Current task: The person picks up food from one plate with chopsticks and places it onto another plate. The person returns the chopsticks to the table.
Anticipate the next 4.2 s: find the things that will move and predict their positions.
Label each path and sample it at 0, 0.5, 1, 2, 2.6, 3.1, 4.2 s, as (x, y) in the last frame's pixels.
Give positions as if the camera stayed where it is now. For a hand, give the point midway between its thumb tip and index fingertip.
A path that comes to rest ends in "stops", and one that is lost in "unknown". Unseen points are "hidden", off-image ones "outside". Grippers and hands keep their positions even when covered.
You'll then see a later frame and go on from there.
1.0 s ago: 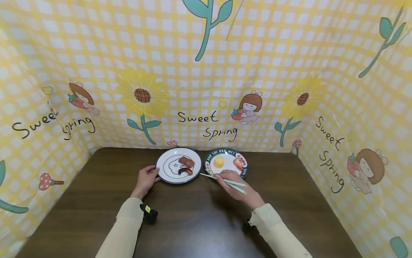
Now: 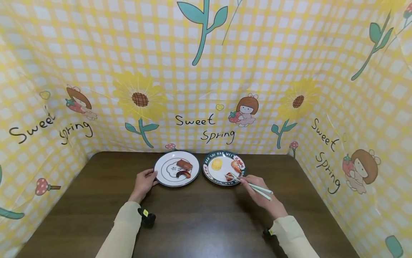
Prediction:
pale green chopsticks: (252, 186) (256, 186) (253, 187) (248, 184) (250, 182) (246, 184) (244, 180)
braised pork belly cube: (229, 177) (230, 176) (229, 175) (224, 176) (225, 176) (221, 172) (217, 174)

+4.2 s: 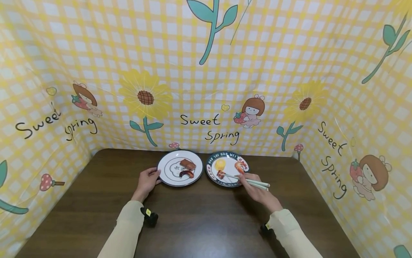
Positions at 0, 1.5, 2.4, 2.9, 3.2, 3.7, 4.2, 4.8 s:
pale green chopsticks: (248, 181) (245, 183) (242, 185) (245, 184) (245, 186) (243, 188) stops

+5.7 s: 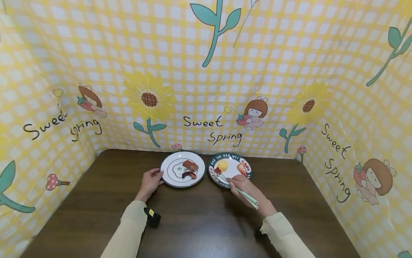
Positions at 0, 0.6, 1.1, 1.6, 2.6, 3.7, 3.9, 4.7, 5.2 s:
pale green chopsticks: (238, 191) (231, 190) (223, 191) (215, 194) (211, 189) (214, 189) (215, 190) (219, 188) (227, 187)
braised pork belly cube: (218, 171) (210, 171) (201, 173) (193, 177) stops
right hand: (222, 182) (214, 182) (206, 184) (199, 186) (195, 184) (198, 184) (198, 185) (202, 184) (211, 184)

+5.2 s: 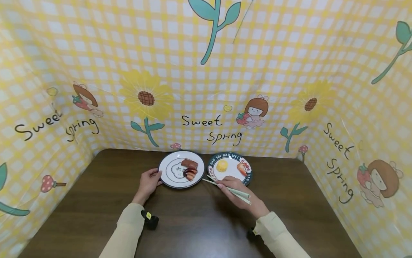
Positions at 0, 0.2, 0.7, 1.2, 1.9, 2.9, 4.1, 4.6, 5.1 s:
pale green chopsticks: (227, 188) (231, 190) (242, 186) (240, 186) (236, 182) (234, 179) (235, 183) (234, 186) (230, 187)
round yellow food piece: (221, 166) (221, 166) (221, 166) (221, 166) (221, 166) (223, 164) (222, 166) (220, 165) (212, 168)
right hand: (210, 185) (215, 184) (225, 181) (226, 182) (222, 178) (221, 176) (224, 179) (221, 180) (215, 180)

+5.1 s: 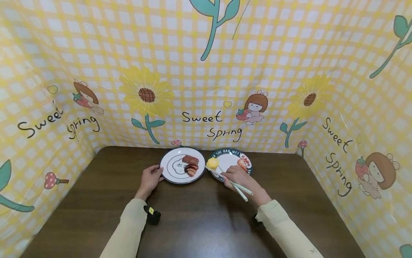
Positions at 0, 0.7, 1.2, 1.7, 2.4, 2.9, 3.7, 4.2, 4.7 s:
pale green chopsticks: (230, 183) (221, 182) (218, 182) (213, 181) (210, 181) (209, 179) (208, 179) (214, 181) (219, 182)
round yellow food piece: (212, 164) (202, 167) (199, 170) (197, 170) (194, 169) (193, 168) stops
right hand: (215, 176) (208, 180) (206, 182) (202, 181) (199, 181) (198, 180) (194, 176) (199, 176) (205, 177)

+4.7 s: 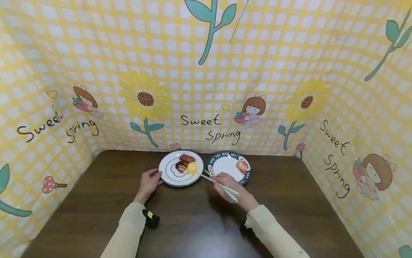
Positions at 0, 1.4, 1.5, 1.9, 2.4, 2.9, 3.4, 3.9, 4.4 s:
pale green chopsticks: (218, 184) (247, 181) (249, 181) (259, 179) (263, 174) (257, 173) (253, 179) (252, 176) (249, 172)
orange shrimp: (241, 167) (241, 167) (241, 167) (241, 167) (242, 166) (242, 165) (243, 163) (236, 165) (235, 161)
right hand: (204, 180) (232, 178) (234, 178) (244, 176) (247, 169) (244, 172) (239, 173) (237, 172) (237, 171)

